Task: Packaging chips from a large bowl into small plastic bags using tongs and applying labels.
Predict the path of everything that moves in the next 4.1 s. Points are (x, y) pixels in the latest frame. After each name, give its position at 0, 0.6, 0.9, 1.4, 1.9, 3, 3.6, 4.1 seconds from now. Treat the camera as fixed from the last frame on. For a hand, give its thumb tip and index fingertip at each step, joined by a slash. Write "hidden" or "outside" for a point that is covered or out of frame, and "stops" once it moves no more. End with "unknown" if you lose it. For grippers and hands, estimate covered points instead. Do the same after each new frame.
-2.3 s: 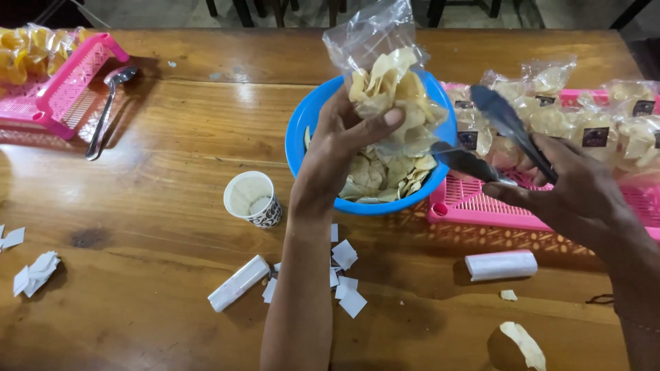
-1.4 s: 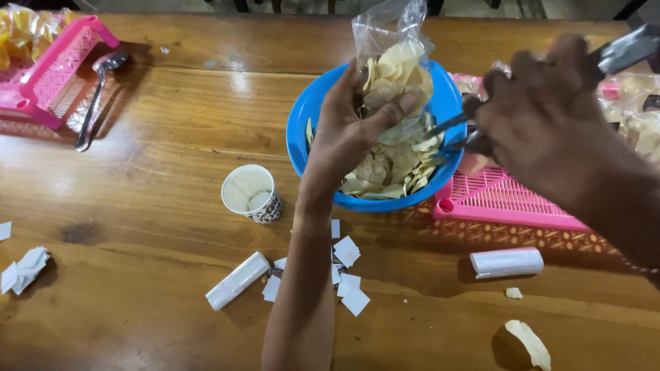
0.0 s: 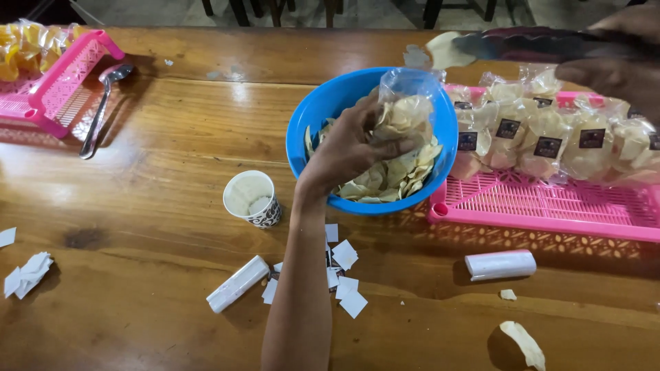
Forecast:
metal tongs: (552, 45) (545, 57) (500, 111) (455, 132) (415, 151) stops
clear plastic bag of chips: (406, 115) (409, 112) (377, 83) (387, 90) (397, 102) (510, 171) (537, 231) (543, 271)
left hand: (414, 146)/(407, 101) (417, 143)/(414, 114) (397, 120)/(388, 94) (403, 125)/(395, 92) (413, 132)/(410, 108) (513, 198)/(509, 171) (543, 188)/(549, 156) (550, 218)/(557, 201)
right hand: (579, 74)/(586, 37) (527, 96)/(554, 45) (479, 137)/(524, 110) (393, 158)/(390, 114) (401, 181)/(430, 106) (552, 133)/(560, 113) (577, 174)/(582, 186) (609, 214)/(598, 224)

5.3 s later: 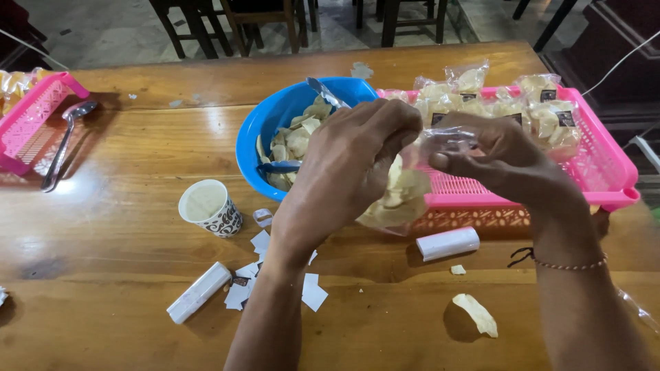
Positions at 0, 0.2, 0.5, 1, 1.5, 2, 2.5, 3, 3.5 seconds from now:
clear plastic bag of chips: (402, 188) (403, 170) (438, 146) (434, 171) (433, 184) (415, 183) (428, 153) (428, 139) (428, 137)
left hand: (408, 137)/(415, 133) (407, 128)/(410, 102) (439, 174)/(428, 101) (440, 196)/(439, 153) (438, 208)/(427, 183) (429, 190)/(417, 179) (429, 170)/(426, 115) (439, 147)/(422, 121) (443, 148)/(411, 126)
right hand: (433, 165)/(425, 157) (440, 148)/(429, 152) (463, 130)/(468, 127) (545, 101)/(563, 75) (507, 110)/(507, 107) (459, 117)/(439, 105) (446, 124)/(436, 104) (454, 135)/(450, 154) (473, 128)/(469, 150)

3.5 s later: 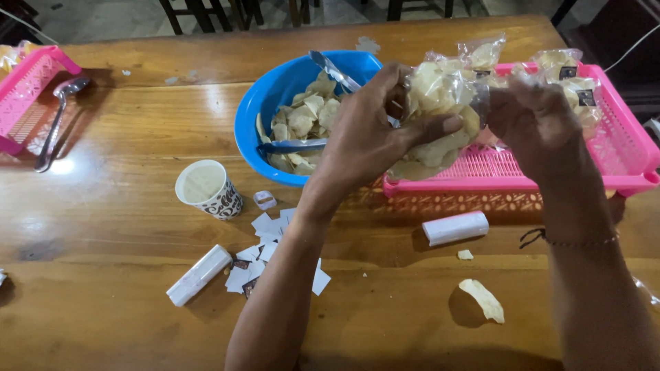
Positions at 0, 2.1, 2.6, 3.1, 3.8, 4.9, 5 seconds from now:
clear plastic bag of chips: (438, 115) (415, 194) stops
small black label sticker: hidden hidden hidden hidden (436, 117) (442, 99) (446, 94)
left hand: (457, 126)/(422, 103) (581, 354)/outside unknown
right hand: (487, 106)/(480, 131) (410, 242)/(398, 243) (314, 244)/(313, 230) (321, 240)/(322, 233) (444, 137)/(433, 147) (457, 111)/(463, 139) (458, 109)/(466, 141)

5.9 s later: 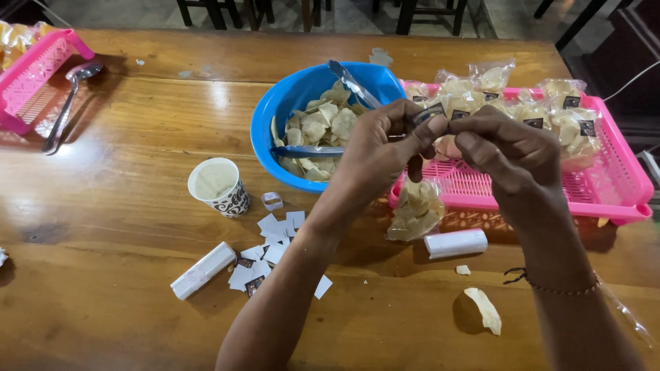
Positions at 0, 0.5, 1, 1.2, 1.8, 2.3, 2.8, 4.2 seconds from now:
small black label sticker: (430, 115) (432, 117) (431, 119) (432, 119) (443, 123) (450, 120) (460, 123) hidden
left hand: (444, 125)/(433, 138) (449, 128)/(436, 138) (450, 129)/(435, 144) (451, 131)/(434, 148) (458, 137)/(440, 151) (456, 134)/(432, 118) (460, 136)/(457, 120) (446, 130)/(457, 105)
right hand: (464, 144)/(452, 135) (459, 143)/(456, 138) (458, 142)/(455, 138) (458, 142)/(454, 139) (468, 147)/(463, 146) (464, 138)/(459, 145) (468, 131)/(463, 138) (450, 158)/(444, 148)

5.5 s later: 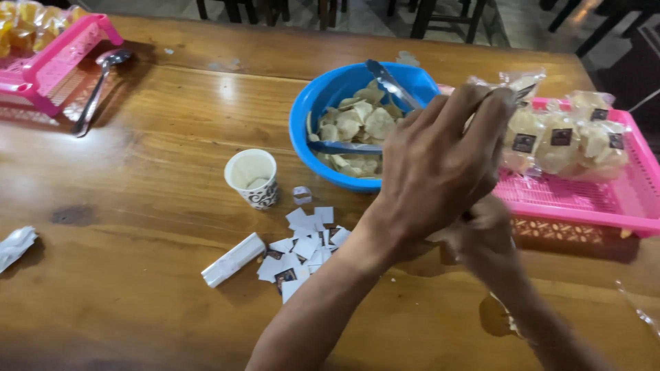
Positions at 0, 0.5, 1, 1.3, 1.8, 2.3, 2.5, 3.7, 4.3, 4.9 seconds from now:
small black label sticker: (524, 93) (528, 121) (531, 141) (528, 139) (526, 152) (463, 223) (457, 223) stops
left hand: (497, 107)/(504, 102) (529, 149)/(531, 143) (530, 157)/(529, 150) (534, 158)/(528, 151) (523, 169)/(523, 156) (443, 217)/(430, 214) (448, 216)/(422, 196) (451, 216)/(427, 186) stops
right hand: (434, 219)/(458, 231) (545, 155)/(540, 188) (543, 152)/(544, 187) (541, 151)/(536, 177) (528, 165)/(535, 194) (469, 226)/(469, 233) (465, 228)/(467, 230) (462, 228)/(462, 234) (465, 225)/(464, 232) (463, 223)/(464, 230)

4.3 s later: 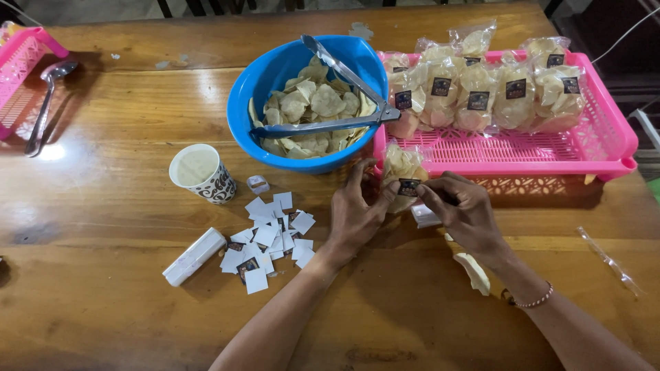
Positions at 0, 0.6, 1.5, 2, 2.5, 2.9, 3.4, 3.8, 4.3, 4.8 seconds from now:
clear plastic bag of chips: (403, 176) (403, 176) (405, 177) (405, 177) (410, 181) (423, 194) (428, 203) (427, 208) (431, 208) (424, 212)
small black label sticker: (408, 188) (407, 187) (408, 187) (407, 191) (409, 198) (417, 216) hidden hidden hidden (419, 230)
white folded pack of plastic bags: (428, 214) (428, 214) (428, 214) (428, 214) (443, 211) (454, 216) (454, 221) (449, 226) stops
left hand: (399, 182)/(379, 160) (400, 179)/(379, 161) (399, 180)/(378, 159) (397, 180)/(382, 158) (404, 194)/(393, 170) (411, 211)/(404, 184) (429, 223)/(414, 211) (416, 221)/(414, 186) stops
right hand: (414, 191)/(416, 198) (413, 189)/(416, 196) (412, 195)/(424, 195) (419, 187)/(426, 200) (430, 190)/(451, 158) (431, 194)/(438, 162) (433, 197)/(435, 173) (420, 199)/(415, 190) (414, 204)/(406, 187) (417, 207)/(423, 160)

